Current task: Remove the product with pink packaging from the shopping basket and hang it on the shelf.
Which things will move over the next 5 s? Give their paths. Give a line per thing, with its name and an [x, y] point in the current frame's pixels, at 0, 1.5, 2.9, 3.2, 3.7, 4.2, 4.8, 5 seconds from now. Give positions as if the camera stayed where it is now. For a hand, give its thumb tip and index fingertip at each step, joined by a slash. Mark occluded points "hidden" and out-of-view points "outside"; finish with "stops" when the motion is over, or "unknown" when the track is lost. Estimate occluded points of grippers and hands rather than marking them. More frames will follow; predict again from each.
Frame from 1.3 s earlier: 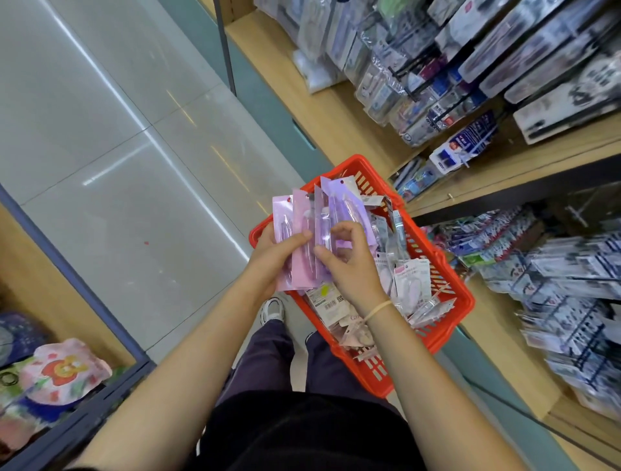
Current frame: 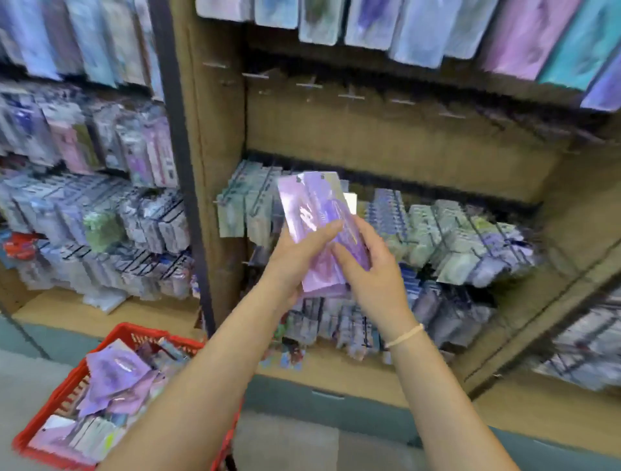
purple correction tape pack: [335, 218] outside outside stops
pink correction tape pack: [303, 223] outside outside outside outside outside outside outside
pink correction tape pack: hidden [573, 134] outside outside [618, 144] [619, 147] outside outside
left hand: [341, 231]/[336, 217] outside/[609, 36] outside outside outside outside outside outside
right hand: [334, 244]/[342, 214] outside outside outside outside outside outside outside

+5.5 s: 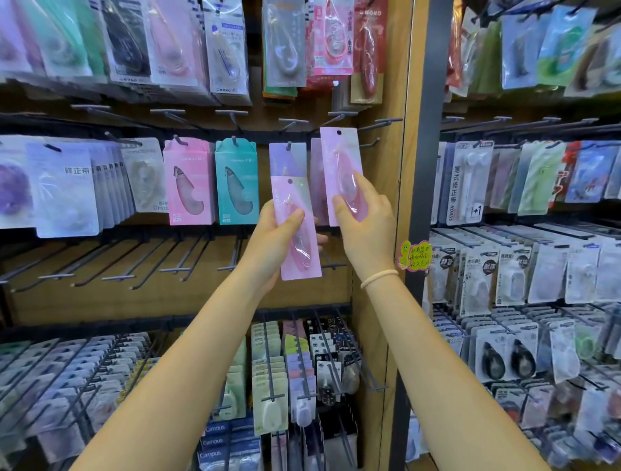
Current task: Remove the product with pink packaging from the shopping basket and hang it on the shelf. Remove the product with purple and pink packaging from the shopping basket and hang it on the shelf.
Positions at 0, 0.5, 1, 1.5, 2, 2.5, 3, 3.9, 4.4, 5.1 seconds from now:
pink correction tape pack: [343, 176] [337, 182] [331, 167] [331, 167] hidden hidden hidden hidden hidden hidden
pink correction tape pack: [296, 228] [287, 225] [308, 207] [340, 179] [336, 185] [326, 181] [319, 226] hidden hidden hidden
left hand: [302, 208]/[297, 199] [291, 212]/[292, 207] [312, 202]/[314, 198] [336, 190]/[338, 192] [325, 198]/[326, 197] [323, 214]/[315, 193] [182, 409]/[177, 403] outside outside outside
right hand: [340, 194]/[358, 169] [335, 200]/[352, 175] [322, 226]/[335, 194] [332, 202]/[350, 168] [340, 206]/[349, 175] [332, 203]/[336, 181] [214, 395]/[210, 385] outside outside outside

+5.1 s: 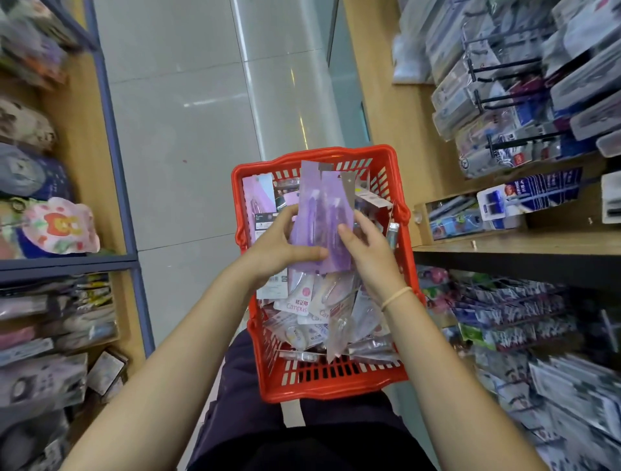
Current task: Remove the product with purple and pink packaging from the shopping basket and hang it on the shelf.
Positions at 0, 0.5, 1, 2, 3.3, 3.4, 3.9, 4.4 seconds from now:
bunch of purple correction tape packs: [323, 219] [276, 249] [267, 250] [245, 262] [212, 261] [209, 264] [203, 274] [219, 279]
pink correction tape pack: [320, 238] [320, 238] [320, 238] [324, 234] [247, 269] [240, 274] [256, 272] [264, 264]
pink correction tape pack: hidden [304, 214] [304, 214] [304, 214] [232, 217] [226, 218] [241, 243] hidden
left hand: [325, 256]/[316, 214] [286, 252]/[279, 242] [279, 252]/[271, 239] [253, 257]/[243, 251] [231, 257]/[221, 239] [227, 259]/[216, 240] [204, 276]/[211, 253] [228, 274]/[224, 262]
right hand: [336, 226]/[336, 210] [302, 252]/[300, 242] [289, 252]/[293, 258] [313, 226]/[340, 214] [248, 271]/[264, 257] [239, 280]/[257, 260] [237, 269]/[270, 242] [253, 258]/[276, 253]

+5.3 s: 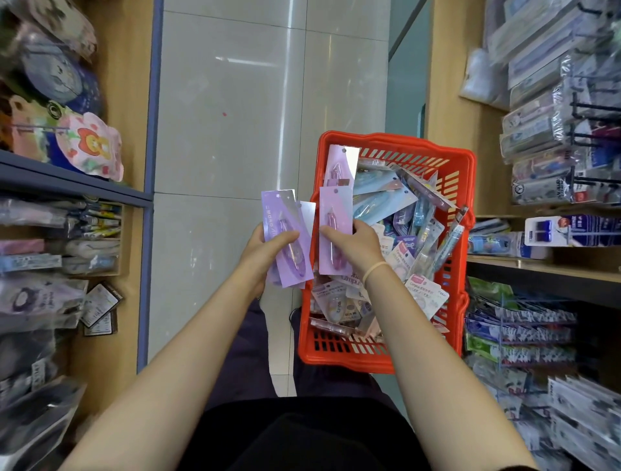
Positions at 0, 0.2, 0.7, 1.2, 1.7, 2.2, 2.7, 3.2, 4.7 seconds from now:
bunch of purple correction tape packs: [287, 238] [288, 237] [281, 239] [300, 229] [309, 213] [424, 355] outside outside outside
pink correction tape pack: [336, 230] [337, 231] [344, 223] [387, 233] [410, 252] outside outside outside hidden
pink correction tape pack: hidden hidden [327, 210] [352, 219] [363, 212] [495, 384] outside outside outside
left hand: [300, 233]/[289, 222] [297, 233]/[287, 222] [291, 235]/[280, 223] [313, 225]/[303, 209] [355, 224]/[365, 207] [492, 426]/[495, 340] outside outside unknown
right hand: [324, 227]/[332, 227] [321, 227]/[329, 226] [327, 223]/[336, 217] [368, 229]/[367, 220] [375, 237]/[380, 209] [527, 463]/[529, 404] outside unknown

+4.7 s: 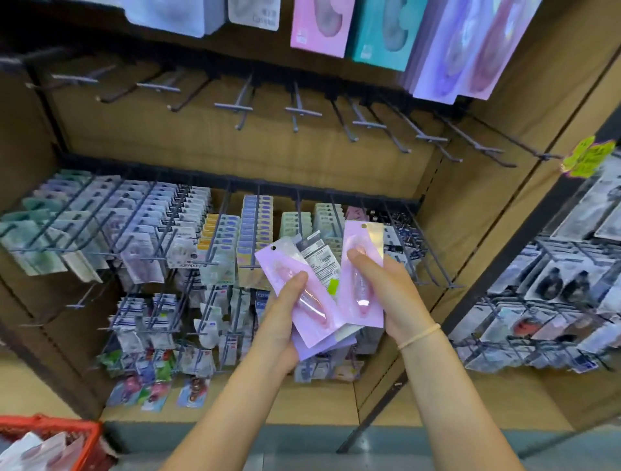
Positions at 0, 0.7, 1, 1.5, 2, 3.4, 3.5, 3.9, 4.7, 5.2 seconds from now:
bunch of purple correction tape packs: [312, 348] [329, 282] [319, 288] [261, 290] [268, 258] [428, 88] [431, 91] [426, 95] [438, 85] [444, 104]
pink correction tape pack: [362, 273] [409, 244] [392, 237] [341, 248] [375, 208] [585, 20] [601, 32] [579, 28] [541, 23] outside
pink correction tape pack: [301, 292] [370, 266] [356, 266] [306, 280] [308, 238] [490, 61] [490, 64] [481, 71] [498, 58] [512, 85]
purple correction tape pack: hidden hidden hidden [315, 314] [322, 281] [398, 165] [393, 169] [395, 167] [404, 161] [407, 183]
left hand: [316, 272]/[320, 274] [368, 260]/[356, 244] [366, 255]/[337, 244] [312, 273]/[301, 252] [318, 238]/[301, 210] [511, 56]/[458, 34] [501, 66]/[462, 38] [499, 65]/[454, 39] [506, 56]/[471, 34] [526, 80]/[475, 65]
right hand: [349, 251]/[341, 253] [389, 220]/[378, 230] [359, 224]/[363, 225] [309, 246]/[315, 234] [351, 191]/[355, 191] outside outside/[615, 16] [604, 4]/[587, 9] [562, 5]/[540, 42] [514, 86]/[516, 83]

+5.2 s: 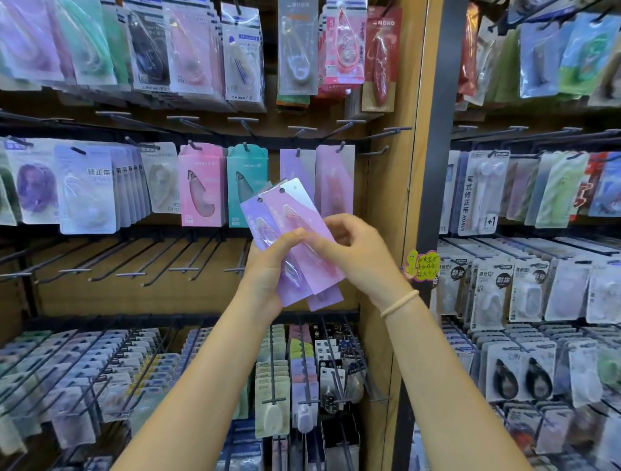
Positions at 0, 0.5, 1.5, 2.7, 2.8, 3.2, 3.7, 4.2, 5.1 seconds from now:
bunch of purple correction tape packs: [275, 251] [273, 249] [283, 239] [319, 369] [329, 422] outside outside outside outside
pink correction tape pack: [304, 236] [337, 214] [347, 184] [341, 214] [341, 214] hidden hidden hidden hidden
purple correction tape pack: [324, 297] [322, 294] [330, 271] hidden hidden outside outside outside outside
left hand: [308, 233]/[302, 219] [297, 232]/[293, 217] [303, 220]/[295, 214] [353, 372]/[329, 346] [357, 416]/[330, 393] outside outside outside outside
right hand: [303, 237]/[315, 231] [330, 215]/[343, 213] [347, 180]/[358, 181] [346, 361]/[328, 354] [349, 400]/[327, 400] outside outside outside outside

